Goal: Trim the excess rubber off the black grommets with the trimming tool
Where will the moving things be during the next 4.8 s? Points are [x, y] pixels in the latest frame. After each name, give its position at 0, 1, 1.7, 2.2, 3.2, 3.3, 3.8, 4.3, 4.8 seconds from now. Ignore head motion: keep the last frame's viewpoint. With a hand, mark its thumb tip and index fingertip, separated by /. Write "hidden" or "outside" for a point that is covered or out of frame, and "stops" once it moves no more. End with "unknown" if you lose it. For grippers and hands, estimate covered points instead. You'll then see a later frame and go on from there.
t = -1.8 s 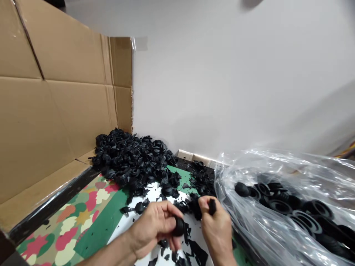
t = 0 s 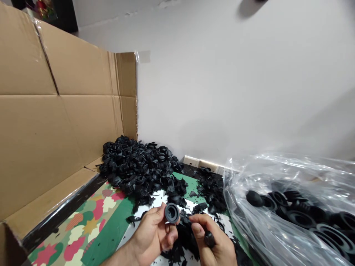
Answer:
black ribbed rubber grommet: [172, 214] [178, 223] [178, 225] [174, 225] [176, 234] [177, 234] [178, 235] [177, 233] [177, 222]
black-handled trimming tool: [206, 236] [208, 230] [207, 229] [244, 223] [219, 229] [221, 234] [237, 223] [222, 221] [193, 230]
left hand: [169, 198]/[173, 216] [184, 230]/[181, 213] [183, 223]/[180, 218] [177, 230]/[179, 224] [181, 239]/[184, 235] [181, 240]/[183, 235] [184, 238]/[183, 233] [181, 238]/[181, 231] [176, 212]/[176, 230]
right hand: [194, 221]/[188, 226] [187, 220]/[189, 236] [184, 221]/[188, 238] [231, 217]/[215, 210] [196, 224]/[199, 224] [194, 228]/[197, 229] [214, 212]/[216, 213] [212, 216]/[208, 229] [182, 228]/[181, 231]

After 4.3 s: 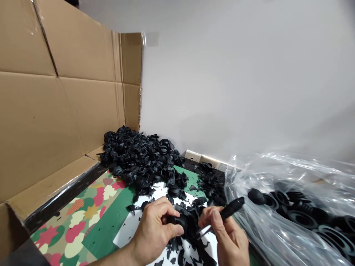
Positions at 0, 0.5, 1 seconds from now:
black ribbed rubber grommet: [176, 223] [178, 214] [178, 215]
black-handled trimming tool: [222, 215] [193, 222] [198, 217]
left hand: [180, 228]/[180, 222] [178, 204]/[176, 220] [185, 225]/[185, 207]
right hand: [213, 210]/[208, 222] [182, 219]/[181, 222] [185, 214]/[182, 223]

